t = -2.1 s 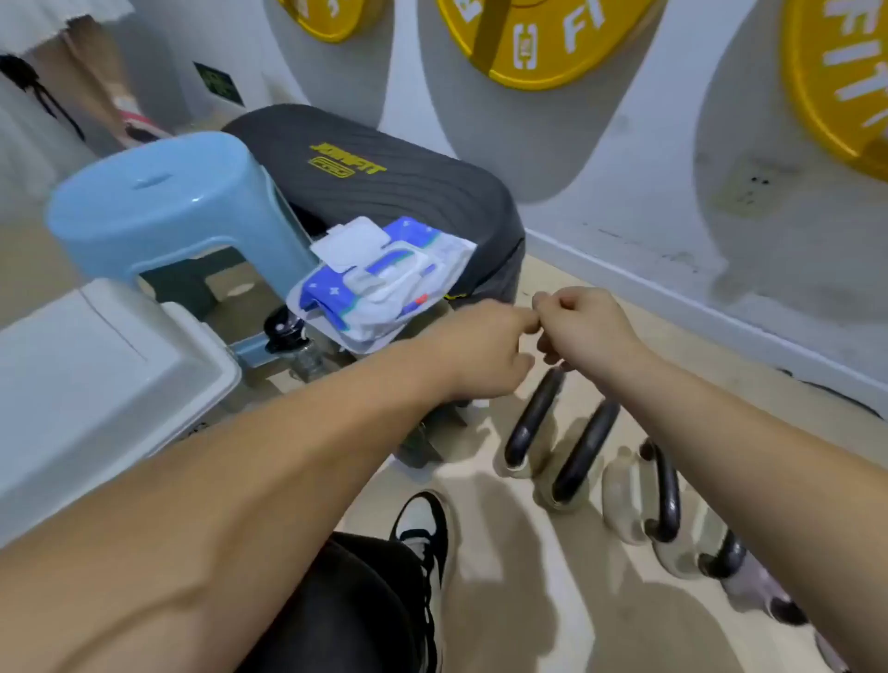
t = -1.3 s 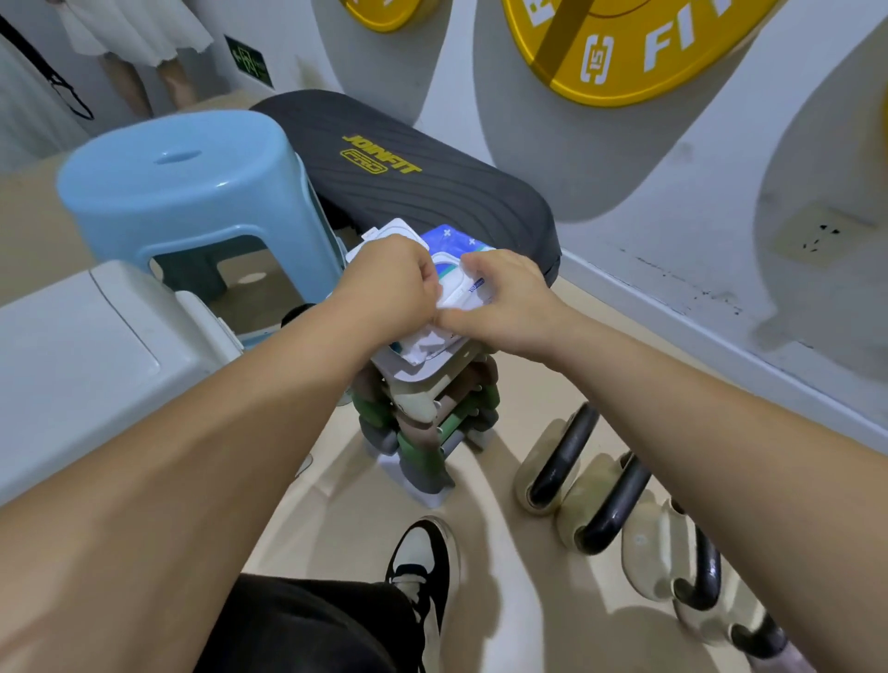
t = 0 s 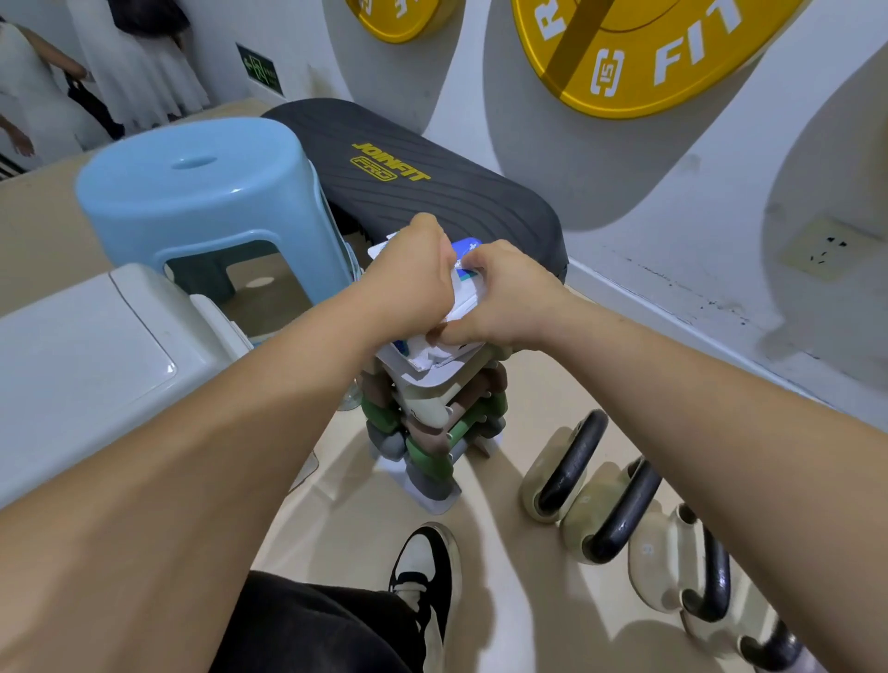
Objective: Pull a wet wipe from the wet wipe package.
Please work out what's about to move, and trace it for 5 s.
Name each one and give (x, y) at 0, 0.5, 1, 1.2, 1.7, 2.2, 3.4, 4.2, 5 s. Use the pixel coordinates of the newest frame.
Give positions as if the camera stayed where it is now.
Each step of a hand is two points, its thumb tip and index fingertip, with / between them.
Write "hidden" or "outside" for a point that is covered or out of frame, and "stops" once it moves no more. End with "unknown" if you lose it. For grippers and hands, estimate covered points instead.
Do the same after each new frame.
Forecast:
white wet wipe: hidden (444, 282) (445, 285) (452, 284) (451, 296) (444, 284) (446, 247) (442, 232) (472, 218)
left hand: (435, 253)/(438, 254) (459, 274)/(431, 282) (427, 264)/(448, 278) (437, 252)/(432, 268) (462, 273)/(443, 284) (452, 253)/(440, 267) (438, 199)/(450, 213) (424, 105)/(417, 147) (454, 211)/(447, 247)
right hand: (429, 336)/(455, 272) (430, 340)/(454, 277) (433, 336)/(453, 284) (447, 304)/(458, 266) (468, 259)/(474, 275) (459, 261)/(462, 280) (455, 254)/(463, 254) (413, 296)/(448, 262) (502, 223)/(485, 238)

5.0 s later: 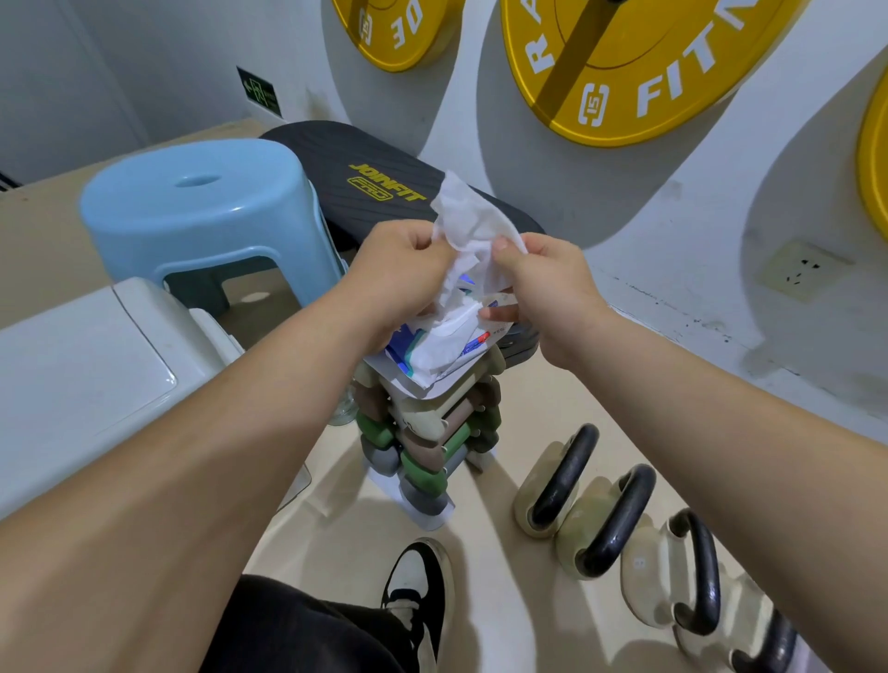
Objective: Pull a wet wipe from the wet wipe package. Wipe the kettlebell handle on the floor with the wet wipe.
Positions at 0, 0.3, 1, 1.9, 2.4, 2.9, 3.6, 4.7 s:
white wet wipe: (469, 239) (481, 241) (470, 252) (399, 183) (495, 236) (642, 396) (567, 466) (601, 443)
left hand: (452, 232)/(445, 265) (451, 211)/(456, 229) (391, 176)/(406, 191) (361, 160)/(379, 195) (495, 159)/(479, 198) (679, 356)/(669, 374) (558, 426)/(543, 411) (605, 456)/(579, 418)
right hand: (497, 244)/(480, 257) (501, 237)/(503, 244) (549, 266)/(533, 260) (420, 294)/(421, 311) (565, 274)/(535, 265) (680, 335)/(656, 347) (636, 432)/(631, 440) (605, 438)/(587, 427)

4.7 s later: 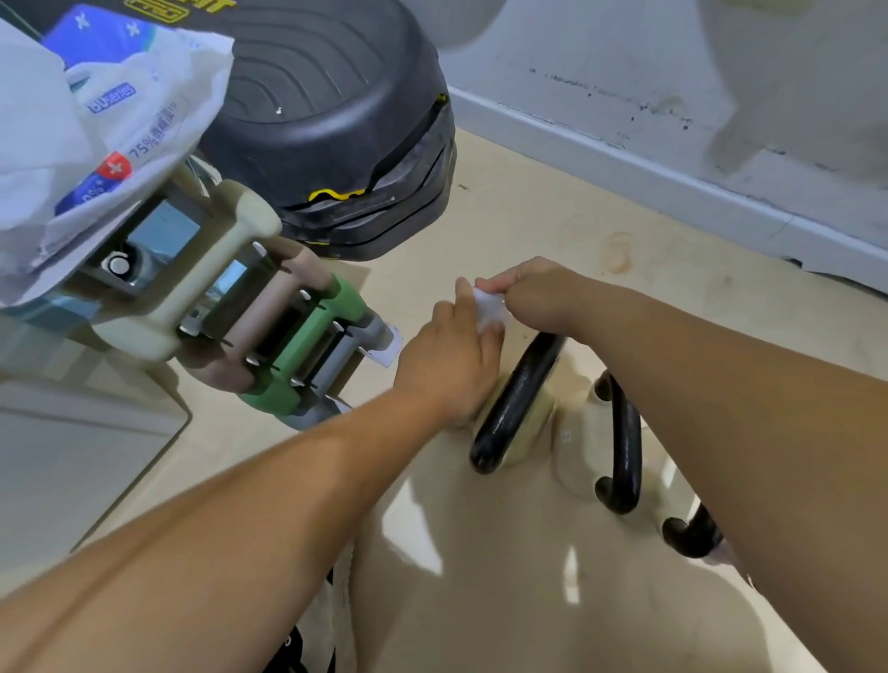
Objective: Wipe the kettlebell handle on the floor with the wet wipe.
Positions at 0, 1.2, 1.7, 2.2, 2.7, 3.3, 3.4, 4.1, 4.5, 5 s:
white wet wipe: (487, 307) (482, 295) (477, 306) (489, 292) (460, 310) (445, 379) (446, 362) (434, 406) (474, 309) (487, 288)
left hand: (489, 323)/(457, 279) (472, 329)/(467, 297) (464, 340)/(460, 303) (475, 329)/(490, 275) (464, 321)/(450, 332) (443, 396)/(427, 364) (442, 374)/(429, 365) (434, 406)/(427, 391) (455, 359)/(440, 305) (466, 336)/(454, 272)
right hand: (490, 299)/(472, 289) (497, 288)/(484, 302) (495, 245)/(485, 280) (513, 270)/(514, 285) (477, 285)/(487, 316) (448, 298)/(487, 312) (446, 299)/(481, 311) (442, 301)/(458, 282) (472, 280)/(469, 294) (498, 242)/(500, 272)

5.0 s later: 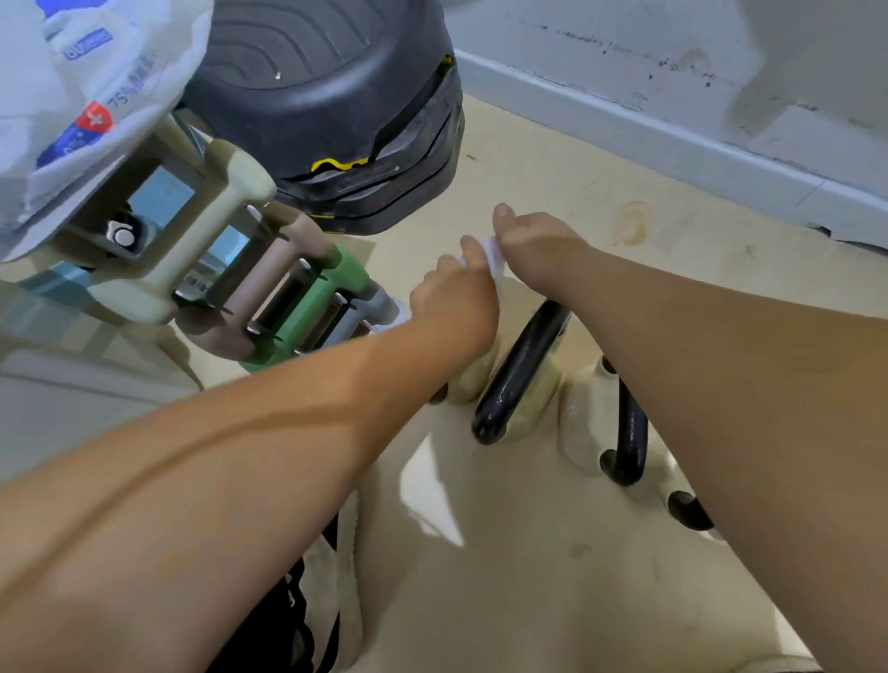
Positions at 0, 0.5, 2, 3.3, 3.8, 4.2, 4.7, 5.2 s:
white wet wipe: (491, 257) (501, 272) (456, 288) (394, 373) (382, 336) (403, 336) (423, 360) (444, 383)
cream kettlebell with black handle: (472, 372) (472, 372) (423, 360) (430, 375) (433, 370) (442, 362) (439, 368) (436, 345)
left hand: (469, 306)/(457, 241) (472, 300)/(483, 266) (439, 283)/(428, 259) (382, 392)/(391, 386) (384, 331)/(406, 354) (398, 349)/(406, 346) (422, 426)/(436, 380) (450, 369)/(479, 334)
right hand: (502, 206)/(505, 240) (517, 244)/(527, 275) (436, 256)/(440, 246) (455, 295)/(455, 263) (453, 305)/(452, 266) (478, 280)/(451, 267) (486, 293)/(451, 274) (467, 233)/(475, 264)

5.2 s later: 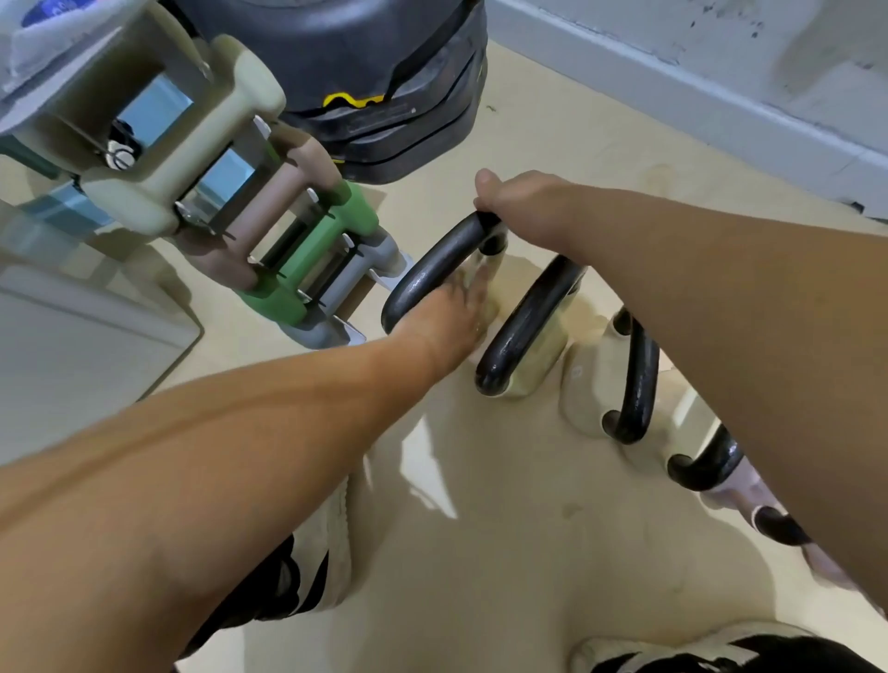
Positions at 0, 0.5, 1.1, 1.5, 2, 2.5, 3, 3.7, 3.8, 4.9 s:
white wet wipe: (450, 331) (466, 354) (467, 288) (521, 358) (582, 265) (539, 330) (531, 360) (532, 348) (550, 302) (591, 252)
cream kettlebell with black handle: (447, 280) (479, 286) stops
left hand: (456, 320)/(488, 287) (442, 351)/(445, 343) (447, 280)/(444, 318) (499, 337)/(512, 349) (559, 283)/(555, 259) (534, 328)/(513, 313) (521, 369)/(500, 339) (530, 344)/(507, 325) (538, 310)/(520, 300) (560, 282)/(579, 259)
right hand: (486, 170)/(491, 209) (532, 210)/(535, 246) (572, 225)/(567, 243) (568, 250)/(576, 266) (576, 241)/(571, 254) (560, 234)/(566, 253) (548, 237)/(568, 262) (551, 239)/(554, 250) (557, 240)/(562, 254) (621, 226)/(616, 236)

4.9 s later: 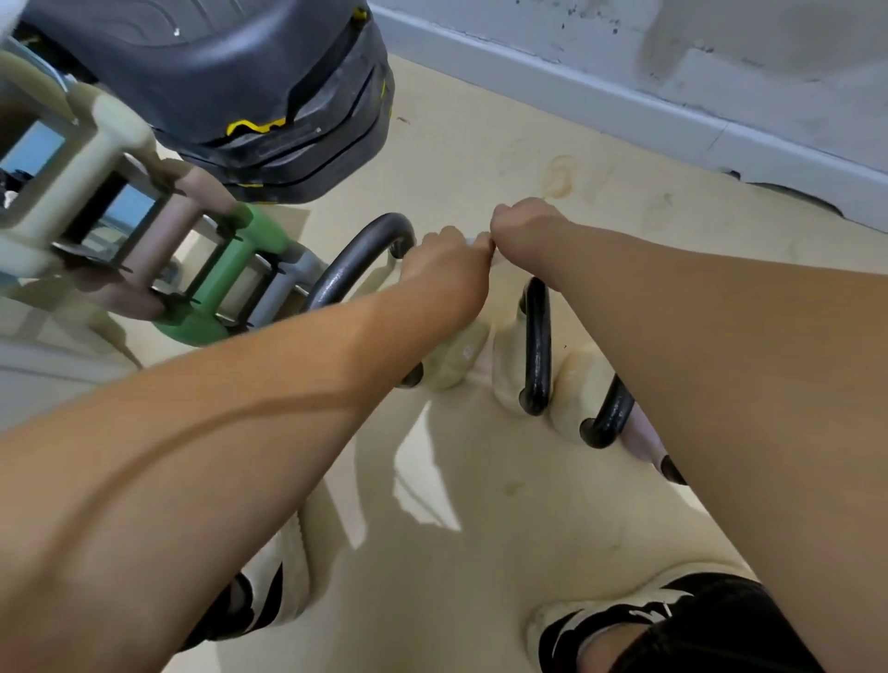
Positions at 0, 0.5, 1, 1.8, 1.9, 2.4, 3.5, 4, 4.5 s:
white wet wipe: (480, 243) hidden hidden (434, 335) (456, 275) (418, 402) hidden (417, 328) (457, 265)

